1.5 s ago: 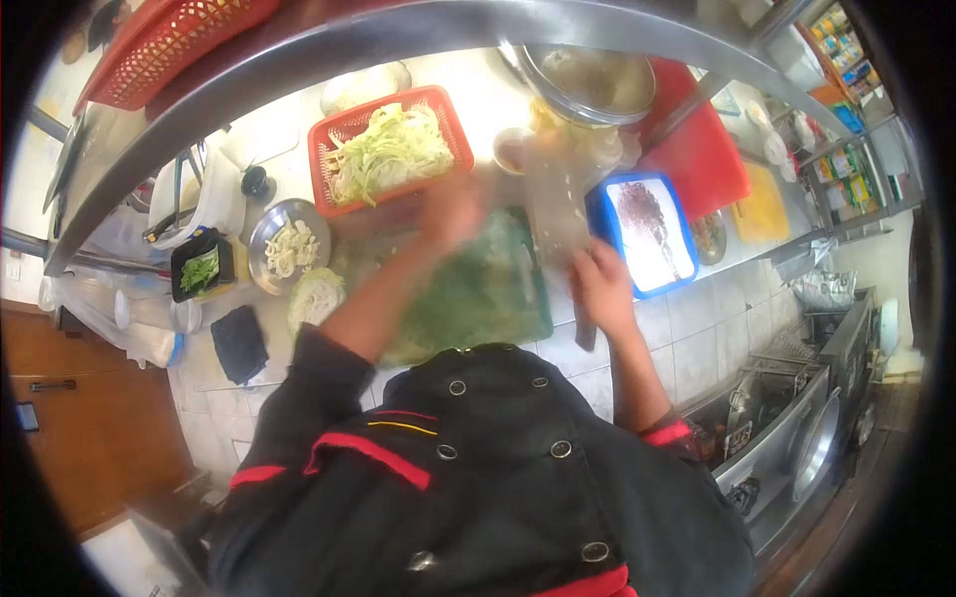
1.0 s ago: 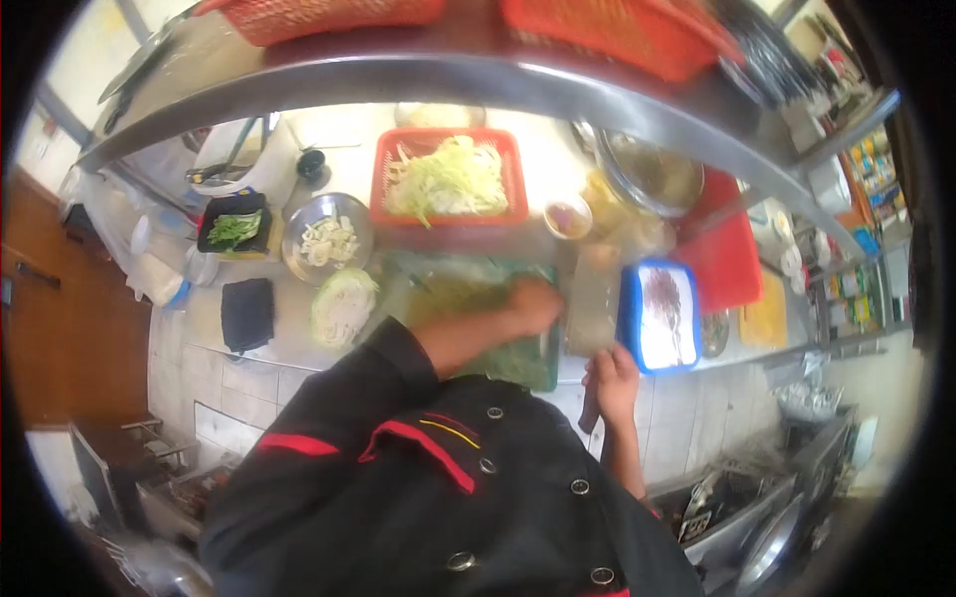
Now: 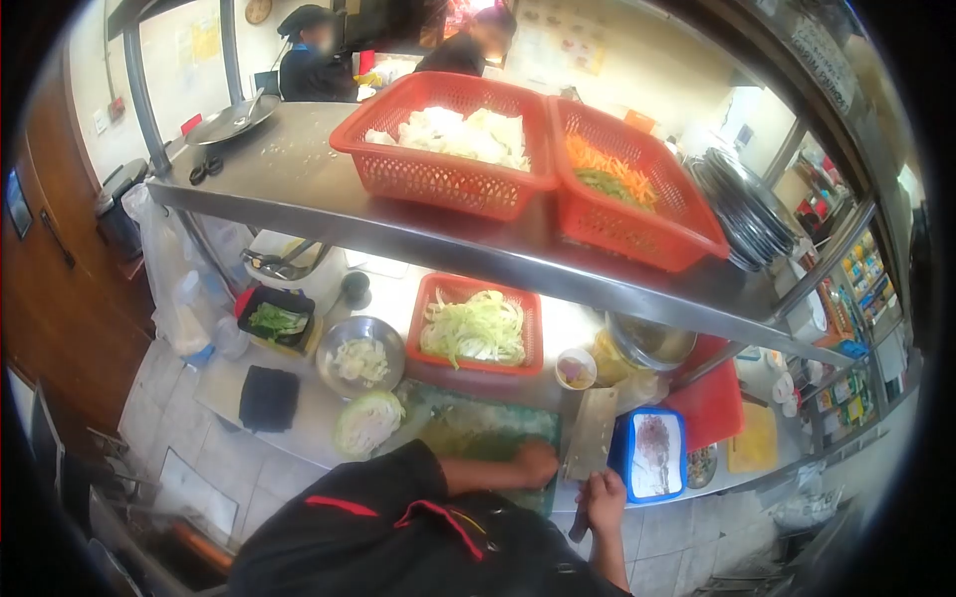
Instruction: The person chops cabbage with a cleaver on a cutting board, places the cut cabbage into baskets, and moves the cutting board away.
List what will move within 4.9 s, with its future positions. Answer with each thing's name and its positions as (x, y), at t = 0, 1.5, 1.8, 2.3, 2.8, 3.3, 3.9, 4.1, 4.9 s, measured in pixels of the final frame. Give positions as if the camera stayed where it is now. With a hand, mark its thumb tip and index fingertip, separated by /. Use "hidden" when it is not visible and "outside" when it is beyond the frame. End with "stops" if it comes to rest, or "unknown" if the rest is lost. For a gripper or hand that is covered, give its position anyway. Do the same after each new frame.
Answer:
cleaver with wooden handle: (590, 440) (521, 446) (523, 444) (518, 449) (522, 453) stops
red basket of shredded cabbage: (475, 324) (475, 324) (475, 324) (475, 324) (477, 324) (468, 340) (326, 479) (210, 479) (276, 136)
small white cabbage scrap: hidden hidden (500, 340) (394, 305) (299, 348) hidden hidden hidden (216, 192)
left hand: (541, 476)/(543, 470) (495, 346)/(504, 344) (494, 336)/(495, 334) (383, 309)/(386, 313) (285, 346)/(289, 344) (366, 423)/(364, 374) (278, 568)/(274, 573) (198, 589)/(169, 595) (226, 202)/(211, 151)
right hand: (595, 475)/(589, 475) (528, 491)/(530, 475) (530, 491)/(533, 474) (534, 441)/(538, 436) (475, 348)/(469, 348) (505, 382)/(499, 383) (442, 494)/(425, 501) (442, 506)/(419, 507) (461, 504)/(441, 507)

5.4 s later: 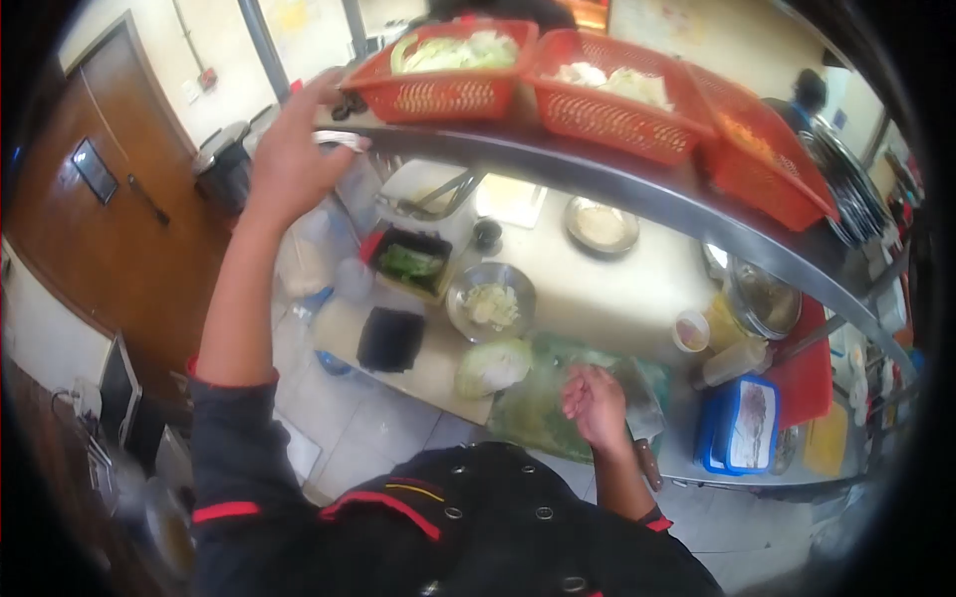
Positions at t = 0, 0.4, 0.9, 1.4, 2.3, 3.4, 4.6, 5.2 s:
steel bowl for cabbage pieces: (491, 303) (491, 303) (503, 293) (516, 315) (462, 22) outside outside outside
small white cabbage scrap: (342, 140) (250, 305) (258, 323) hidden hidden hidden hidden hidden
left hand: (358, 144)/(349, 75) (264, 299)/(257, 288) (259, 318)/(263, 321) (226, 240)/(216, 240) (488, 0)/outside (527, 11)/(534, 5) (490, 17)/(513, 12) (463, 34)/(473, 35)
right hand: (590, 366)/(576, 372) (551, 324)/(551, 325) (537, 318)/(539, 305) (570, 349)/(570, 347) outside/(519, 19) outside outside outside

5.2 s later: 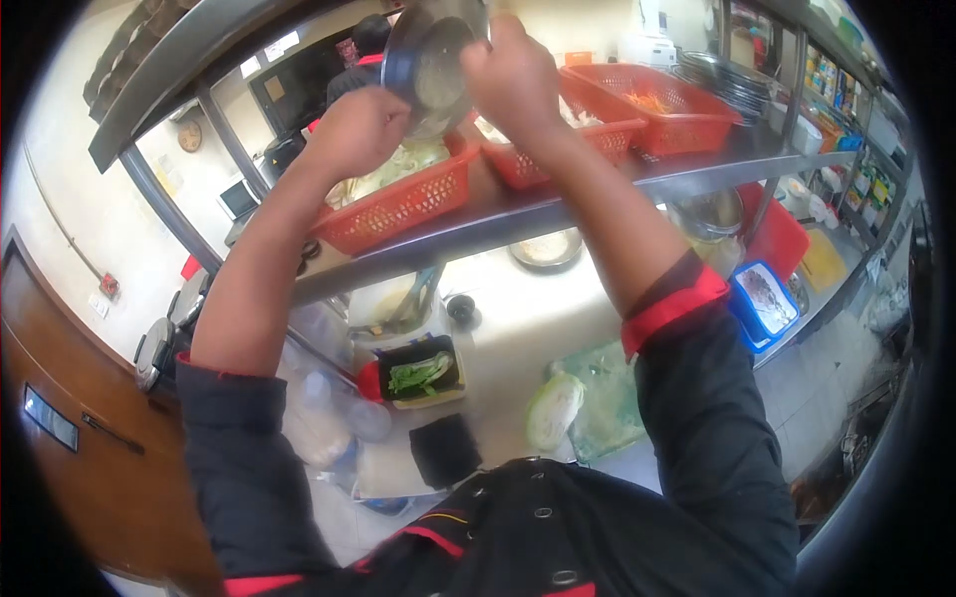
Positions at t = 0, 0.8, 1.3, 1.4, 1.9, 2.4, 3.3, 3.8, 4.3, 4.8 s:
steel bowl for cabbage pieces: (435, 63) (453, 59) (711, 73) (713, 77) hidden hidden hidden hidden hidden hidden
cabbage half: (554, 412) (554, 412) (554, 412) (554, 412) (553, 408) (569, 406) (381, 139) (364, 163) stops
left hand: (401, 130)/(404, 128) (372, 151)/(356, 160) (300, 150)/(298, 125) (321, 138)/(317, 109) (552, 410)/(532, 377) (565, 413)/(555, 374) (346, 139)/(347, 91) (604, 365)/(601, 344) (604, 387)/(598, 383) (602, 392)/(597, 393)
right hand: (477, 45)/(494, 45) (486, 48)/(501, 41) (740, 69)/(743, 74) (741, 61)/(742, 63) (657, 341)/(649, 343) (664, 384)/(659, 387) (727, 377)/(730, 368) (721, 379)/(715, 369) (718, 377)/(714, 367) (714, 383)/(711, 369)

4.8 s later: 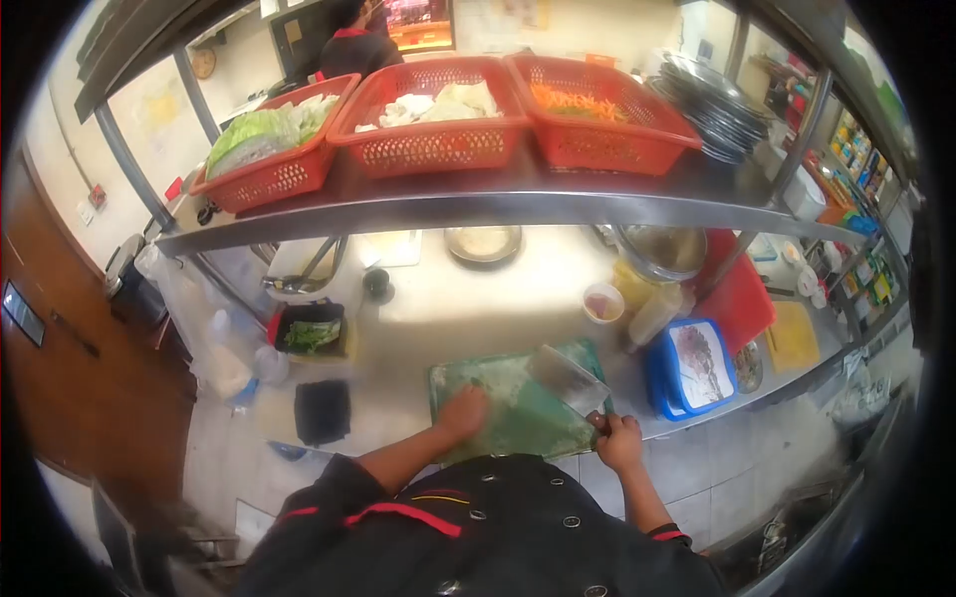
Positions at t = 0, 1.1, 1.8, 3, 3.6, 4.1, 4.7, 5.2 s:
cleaver with wooden handle: (572, 384) (571, 390) (590, 386) (562, 388) (329, 302) (293, 271) hidden hidden
left hand: (481, 405)/(477, 403) (416, 407)/(417, 404) (207, 415)/(210, 418) (393, 513)/(392, 512) (388, 487)/(386, 487) (419, 466)/(432, 469) (426, 455)/(441, 451) (418, 436)/(432, 427)
right hand: (606, 436)/(608, 420) (632, 435)/(645, 422) (553, 523)/(555, 528) (584, 469)/(595, 460) (371, 388)/(389, 376) (289, 284)/(300, 292) (270, 301)/(270, 300) (328, 358)/(330, 353)

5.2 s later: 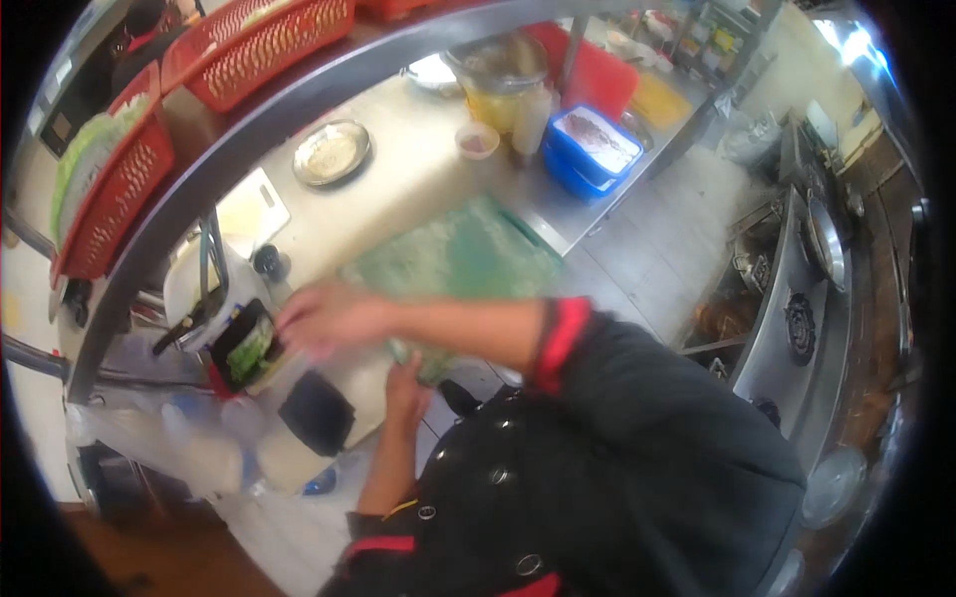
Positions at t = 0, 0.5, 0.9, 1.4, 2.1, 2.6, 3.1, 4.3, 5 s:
green cutting board: (453, 276) (598, 281) (662, 332) (689, 325) (748, 315) (754, 190) (679, 112) (651, 129) (687, 91)
folded black cloth: (317, 412) (317, 412) (311, 414) (363, 354) (474, 219) (464, 222) (478, 215) (472, 221) (472, 221)
left hand: (415, 352)/(419, 337) (533, 347)/(543, 336) (354, 366)/(324, 367) (415, 352)/(368, 342) (516, 226)/(487, 204) (520, 226)/(483, 206) (507, 221)/(478, 206) (563, 376)/(551, 382) (577, 263)/(563, 266)
right hand: (288, 332)/(285, 331) (696, 267)/(684, 266) (722, 345)/(716, 337) (713, 349)/(710, 341) (749, 345)/(748, 339) (778, 231)/(775, 224) (702, 147)/(698, 142) (649, 176)/(642, 166) (667, 125)/(654, 110)

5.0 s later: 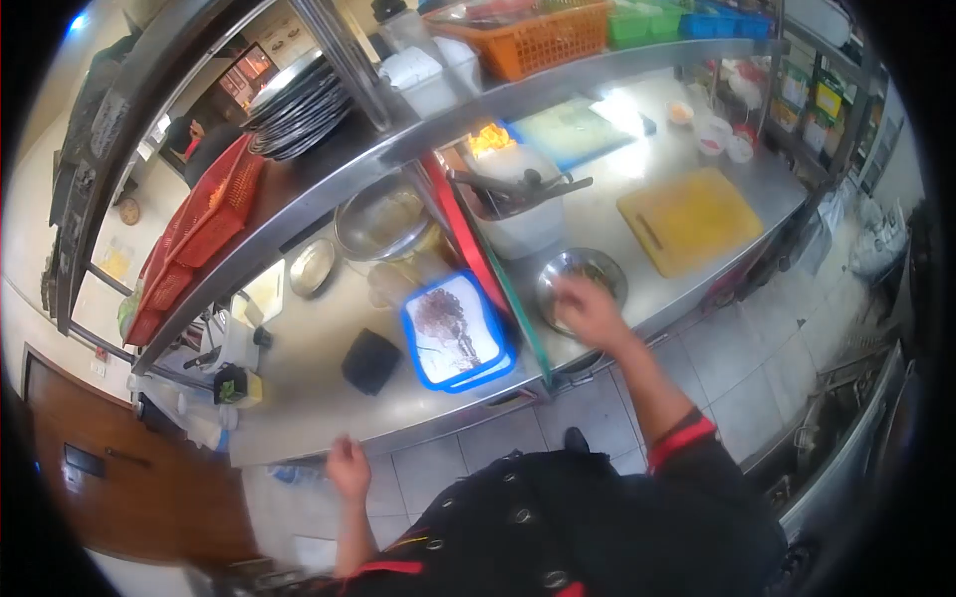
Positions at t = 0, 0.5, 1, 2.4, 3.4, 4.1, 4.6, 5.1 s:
green cutting board: (517, 306) (517, 306) (501, 221) hidden hidden hidden hidden hidden
left hand: (357, 443)/(351, 438) (565, 362)/(573, 340) (515, 293)/(517, 273) (401, 540)/(403, 538) (282, 566)/(289, 568) (213, 537)/(219, 539) (224, 517)/(227, 520) (201, 480)/(203, 481)
right hand: (559, 310)/(553, 281) (506, 229)/(514, 226) (527, 232)/(533, 235) (481, 482)/(487, 478) (280, 501)/(284, 500) (262, 489)/(264, 489) (218, 465)/(223, 467) (218, 449)/(224, 450)

